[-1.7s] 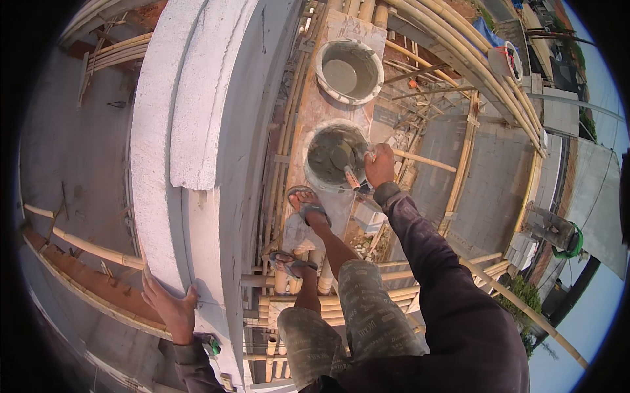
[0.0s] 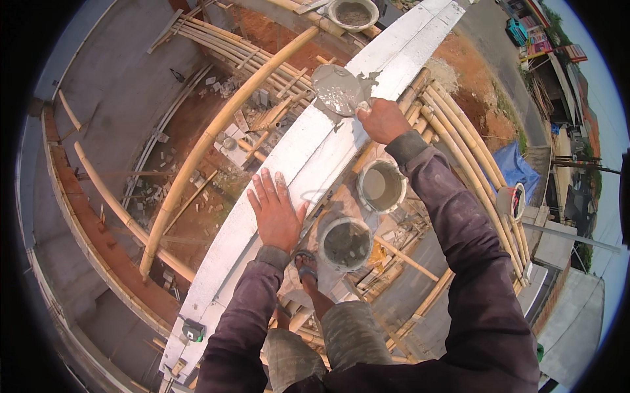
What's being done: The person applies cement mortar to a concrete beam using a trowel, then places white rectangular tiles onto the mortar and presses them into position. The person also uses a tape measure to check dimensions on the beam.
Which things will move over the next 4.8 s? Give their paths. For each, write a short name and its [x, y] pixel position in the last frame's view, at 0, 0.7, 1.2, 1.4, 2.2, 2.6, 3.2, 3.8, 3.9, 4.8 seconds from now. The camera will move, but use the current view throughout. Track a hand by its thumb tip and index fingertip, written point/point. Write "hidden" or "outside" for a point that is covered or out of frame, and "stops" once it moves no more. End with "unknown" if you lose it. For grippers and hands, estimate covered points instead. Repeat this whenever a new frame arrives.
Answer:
round-bladed trowel with orange handle: [343, 94] [381, 92] [362, 125] [368, 111] [366, 92] [349, 92] [380, 64] [330, 68] [317, 76] [362, 112]
right hand: [361, 112]/[374, 110] [392, 113]/[403, 114] [374, 150]/[383, 148] [387, 141]/[395, 139] [381, 105]/[387, 117] [369, 104]/[377, 119] [391, 75]/[388, 82] [353, 58]/[354, 59] [346, 56]/[348, 57] [371, 127]/[375, 143]

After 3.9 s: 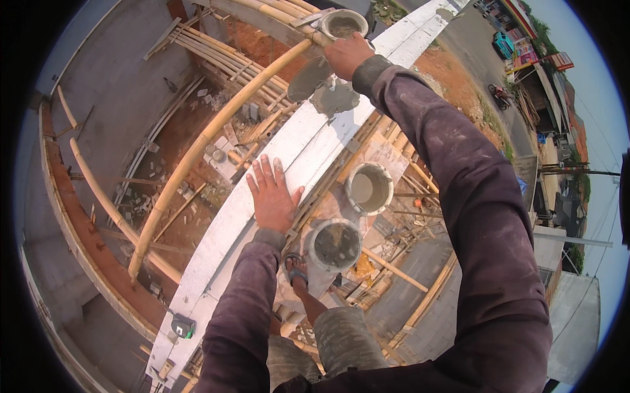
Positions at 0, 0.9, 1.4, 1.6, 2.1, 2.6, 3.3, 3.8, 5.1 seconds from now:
round-bladed trowel with orange handle: [313, 77] [352, 109] [415, 142] [387, 225] [375, 253] [383, 246] [419, 337] outside hidden
pale bucket of dark mortar: [336, 245] [336, 245] [336, 245] [336, 245] [336, 245] [342, 237] [301, 384] [185, 351] outside
left hand: [301, 185]/[275, 160] [259, 336]/[252, 310] [236, 370]/[221, 362] outside outside outside [240, 372]/[236, 367] [292, 391]/[295, 389] outside
right hand: [339, 60]/[340, 61] [360, 122]/[363, 137] [407, 154]/[410, 162] [373, 241]/[373, 247] [355, 260]/[356, 264] [365, 259]/[364, 260] [403, 341]/[395, 339] outside unknown

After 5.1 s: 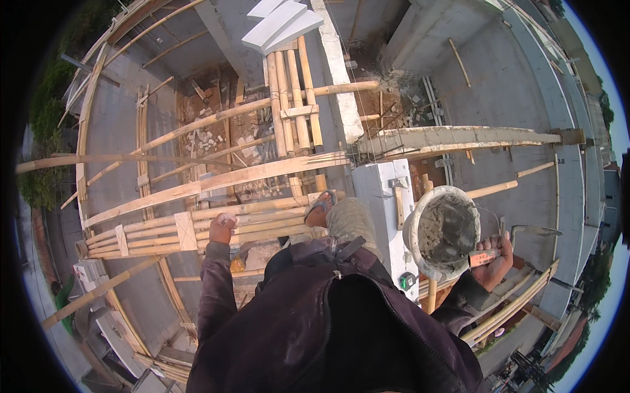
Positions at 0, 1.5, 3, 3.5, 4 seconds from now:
round-bladed trowel with orange handle: [514, 238] outside [302, 61] [289, 136] [281, 144]
pale bucket of dark mortar: [444, 231] [380, 8] [300, 48] [298, 124] [294, 129]
left hand: [233, 216]/[233, 215] outside outside [292, 44]/[292, 44] [297, 66]/[297, 65]
right hand: [509, 232]/[502, 242] outside [287, 64]/[286, 69] [282, 126]/[280, 126] [275, 133]/[265, 139]

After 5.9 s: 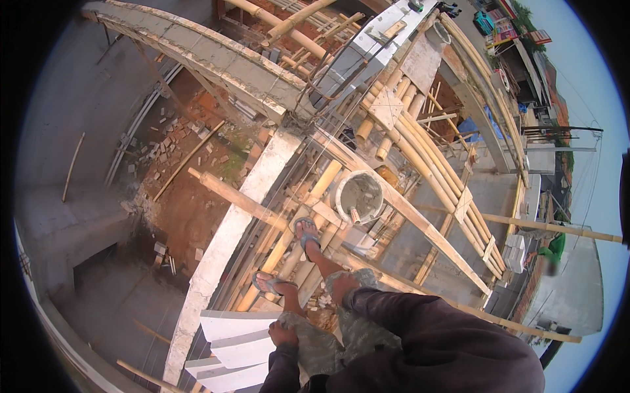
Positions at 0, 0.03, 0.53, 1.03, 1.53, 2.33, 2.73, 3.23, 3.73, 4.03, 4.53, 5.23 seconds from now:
white rectangular block: [246, 350] [246, 350] [246, 350] [246, 350] [246, 350] [259, 357] [259, 349] [263, 341] [248, 350] [250, 339] [237, 300] [229, 233]
left hand: [292, 328]/[280, 322] [293, 327]/[281, 322] [301, 320]/[293, 315] [309, 318]/[299, 316] [302, 336]/[299, 345] [321, 334]/[315, 324] [332, 335]/[331, 324] [333, 330]/[338, 321] [310, 334]/[296, 350] [316, 342]/[300, 353] [258, 342]/[239, 333] [216, 277]/[201, 260]
right hand: [332, 295]/[337, 285] [333, 294]/[338, 284] [338, 283]/[343, 275] [342, 279]/[347, 269] [345, 267]/[346, 257] [217, 343]/[208, 339] [214, 338]/[207, 330] [219, 342]/[210, 331] [221, 345]/[218, 336] [218, 327]/[219, 317] [250, 229]/[250, 223] [253, 158]/[258, 157]

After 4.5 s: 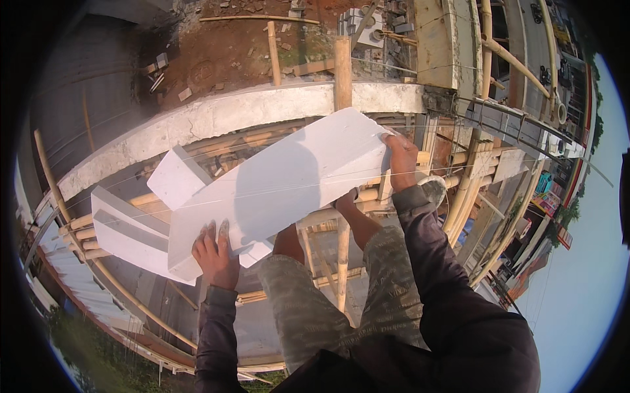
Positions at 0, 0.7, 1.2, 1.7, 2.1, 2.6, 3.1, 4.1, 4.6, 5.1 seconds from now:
white rectangular block: [281, 187] [322, 106] [261, 106] [251, 109] [257, 112] [247, 109] [247, 109] [189, 112] [156, 127] [164, 146]
left hand: [231, 251]/[223, 224] [264, 132]/[279, 96] [195, 130]/[202, 99] [200, 134]/[203, 103] [217, 134]/[222, 106] [278, 214]/[268, 192] [264, 262]/[246, 257] [330, 283]/[319, 282] [355, 279]/[348, 280] [307, 268]/[300, 267]
right hand: [384, 135]/[381, 129] [426, 89]/[421, 92] [351, 74]/[347, 73] [329, 81]/[330, 83] [347, 90]/[350, 90] [363, 191]/[366, 185] [302, 163]/[300, 144] [195, 121]/[177, 96] [134, 149]/[115, 134] [166, 149]/[164, 138]

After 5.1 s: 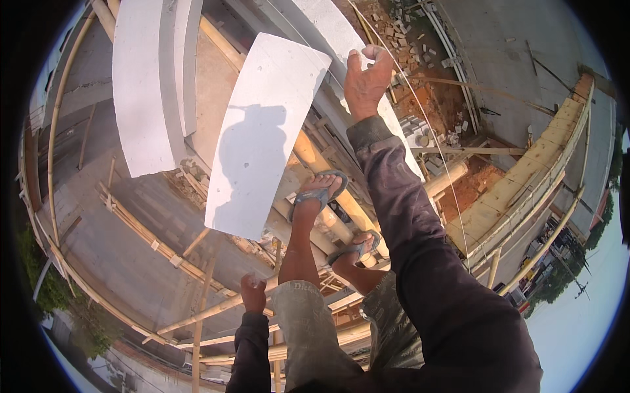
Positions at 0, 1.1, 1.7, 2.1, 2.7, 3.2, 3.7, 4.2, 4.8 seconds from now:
green and black tape measure: hidden hidden hidden hidden [479, 339] [479, 339] [469, 343] [371, 390] [366, 363]
left hand: [262, 282]/[253, 273] [427, 332]/[430, 327] [490, 326]/[486, 321] [490, 321]/[485, 315] [485, 317]/[480, 311] [492, 300]/[480, 298] [488, 305]/[476, 306] [481, 318]/[474, 312] [483, 311]/[479, 299]
right hand: [351, 58]/[365, 54] [353, 312]/[348, 311] [336, 330]/[325, 327] [316, 317]/[308, 315] [331, 380]/[322, 374] [464, 338]/[463, 341] [466, 338]/[465, 339] [370, 383]/[364, 380] [366, 357]/[349, 350]

